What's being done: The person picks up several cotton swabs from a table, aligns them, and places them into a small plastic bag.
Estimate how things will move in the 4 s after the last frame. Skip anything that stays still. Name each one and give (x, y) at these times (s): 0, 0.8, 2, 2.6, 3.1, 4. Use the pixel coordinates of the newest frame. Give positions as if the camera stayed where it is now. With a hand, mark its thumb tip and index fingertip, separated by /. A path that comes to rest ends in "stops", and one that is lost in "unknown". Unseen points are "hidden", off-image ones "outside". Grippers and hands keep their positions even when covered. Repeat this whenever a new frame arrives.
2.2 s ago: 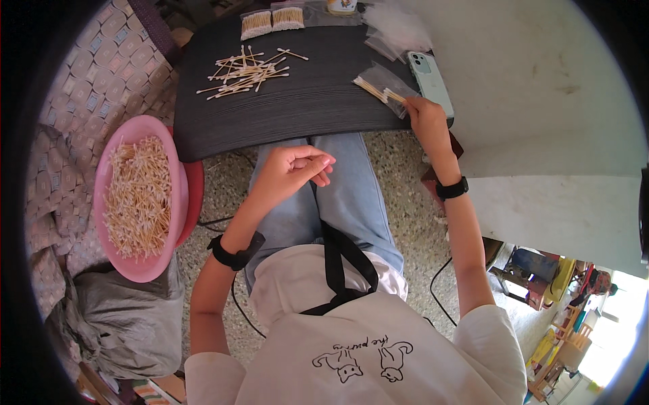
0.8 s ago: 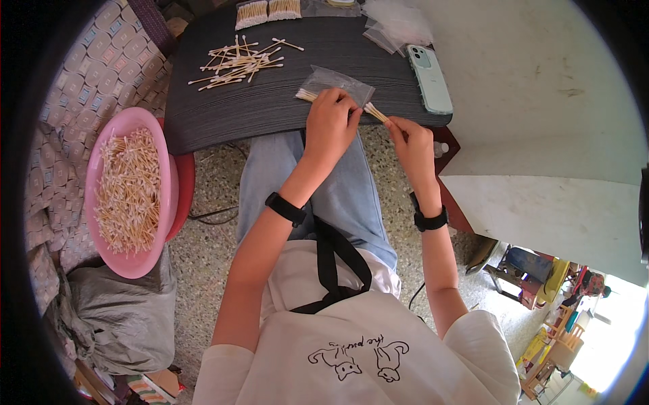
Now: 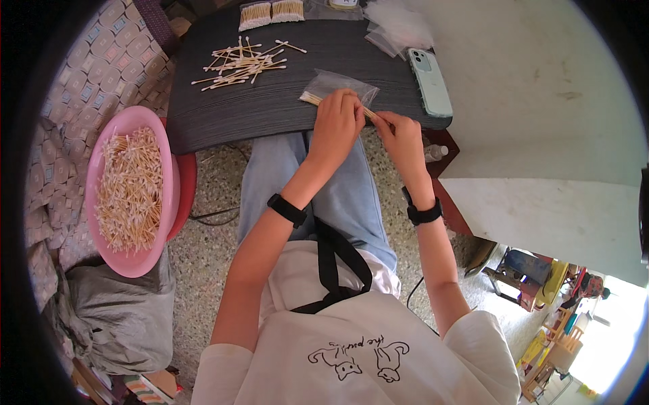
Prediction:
small clear plastic bag: (341, 90) (330, 91) (322, 90) (337, 93) (341, 99) (332, 106)
small bunch of cotton swabs: (370, 113) (345, 106) hidden hidden hidden hidden
left hand: (359, 110)/(356, 104) (352, 116)/(349, 105) (348, 105)/(341, 101) (319, 89)/(300, 72) (325, 89)/(325, 86) (319, 91)/(315, 94)
right hand: (375, 117)/(376, 114) (358, 109)/(367, 94) (345, 107)/(349, 100) (359, 86)/(356, 82) (371, 80)/(361, 71) (346, 118)/(345, 111)

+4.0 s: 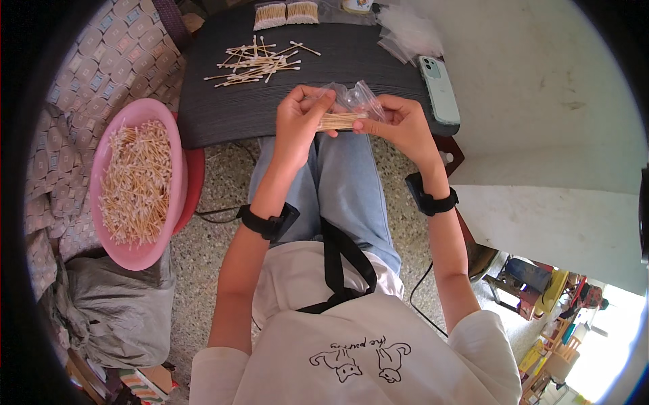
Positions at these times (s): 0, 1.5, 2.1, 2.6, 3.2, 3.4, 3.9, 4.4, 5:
small clear plastic bag: (347, 108) (398, 74) (406, 80) stops
left hand: (333, 94)/(329, 96) (283, 90)/(284, 83) (270, 85)/(275, 73) (123, 197)/(110, 188) (133, 329)/(123, 325) (131, 339)/(122, 335) (132, 403)/(125, 403) outside outside
right hand: (359, 122)/(357, 115) (414, 81)/(431, 74) (290, 83)/(277, 61) (318, 96)/(322, 63) (303, 95)/(312, 68) (304, 93)/(313, 67) (333, 98)/(341, 74) (305, 93)/(313, 72) (317, 93)/(324, 71)

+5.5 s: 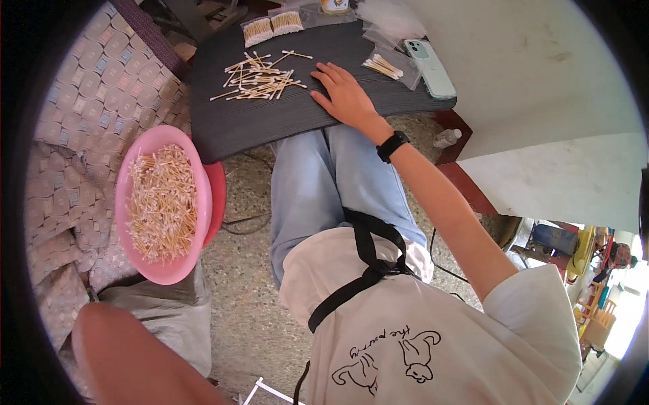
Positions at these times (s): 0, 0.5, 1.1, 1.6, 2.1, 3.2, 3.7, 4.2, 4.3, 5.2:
batch of cotton swabs: hidden hidden hidden hidden hidden hidden (267, 94) (271, 91) (273, 93) (287, 95)
left hand: outside outside outside outside (349, 296)/(343, 279) (339, 226)/(333, 218) (294, 144)/(287, 121) (274, 105)/(260, 82) (278, 108)/(267, 83) (285, 98)/(282, 76)
right hand: (312, 94)/(313, 72) outside unknown

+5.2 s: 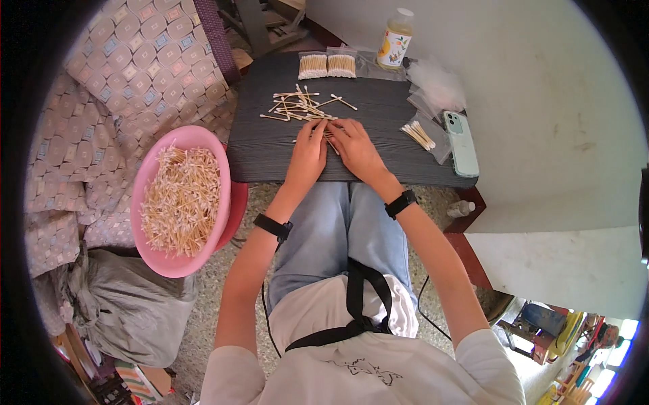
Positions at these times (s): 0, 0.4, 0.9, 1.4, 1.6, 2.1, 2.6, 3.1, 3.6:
batch of cotton swabs: (327, 137) (337, 137) (344, 136) (346, 149) (345, 139) (345, 145) (349, 149) (348, 151) (348, 145)
left hand: (323, 139)/(327, 117) (333, 144)/(335, 123) (340, 142)/(344, 119) (345, 166)/(344, 138) (346, 150)/(341, 123) (346, 155)/(341, 127) (348, 147)/(344, 122) (350, 164)/(335, 138) (350, 164)/(336, 132)
right hand: (335, 142)/(328, 127) (345, 144)/(337, 130) (350, 142)/(346, 128) (360, 159)/(349, 138) (351, 146)/(347, 122) (352, 155)/(347, 132) (353, 150)/(349, 129) (355, 149)/(353, 134) (357, 154)/(356, 135)

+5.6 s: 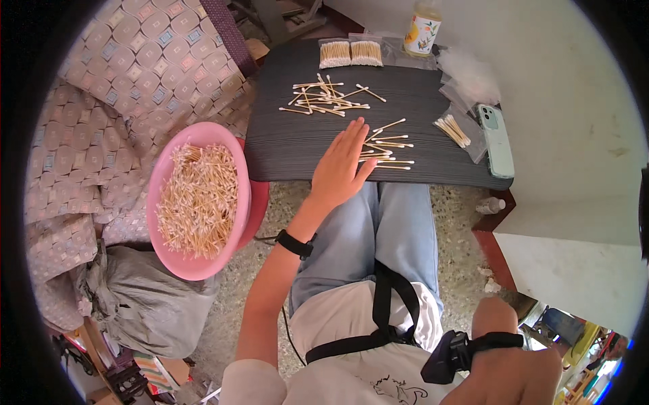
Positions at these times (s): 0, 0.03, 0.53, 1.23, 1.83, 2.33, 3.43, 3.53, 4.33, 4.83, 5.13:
left hand: (377, 160)/(367, 124) (376, 160)/(367, 124) (378, 162)/(368, 128) (373, 162)/(361, 130) (377, 158)/(369, 127) (362, 156)/(358, 130) (367, 167)/(370, 148) (373, 169)/(378, 146) (382, 161)/(371, 131) (383, 146)/(376, 117) (372, 118)/(361, 104)

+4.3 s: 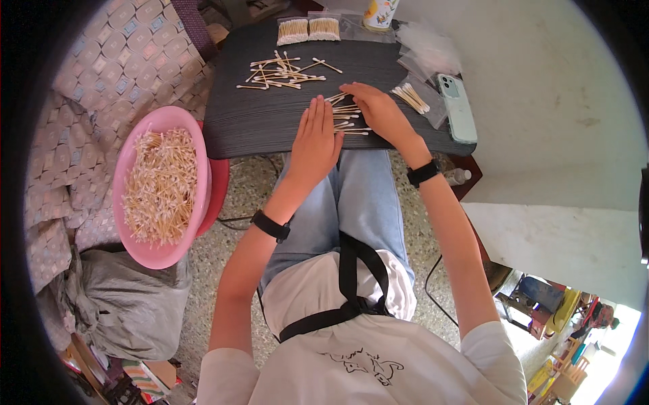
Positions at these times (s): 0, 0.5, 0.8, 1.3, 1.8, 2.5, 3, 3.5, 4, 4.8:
batch of cotton swabs: (344, 115) (345, 109) (343, 108) (337, 108) stops
left hand: (340, 131)/(327, 102) (341, 116)/(333, 89) (328, 89)/(318, 77) (327, 90)/(322, 75) (321, 91)/(321, 79) (327, 123)/(323, 119) (324, 112)/(317, 110) (339, 112)/(333, 90) (321, 85)/(315, 73) (329, 122)/(329, 106)
right hand: (356, 102)/(342, 91) (357, 102)/(347, 87) (354, 96)/(351, 80) (345, 100)/(349, 80) (334, 123)/(345, 86) (346, 125)/(349, 119) (345, 120)/(348, 115) (342, 114)/(343, 90) (351, 83)/(353, 73) (354, 119)/(351, 104)

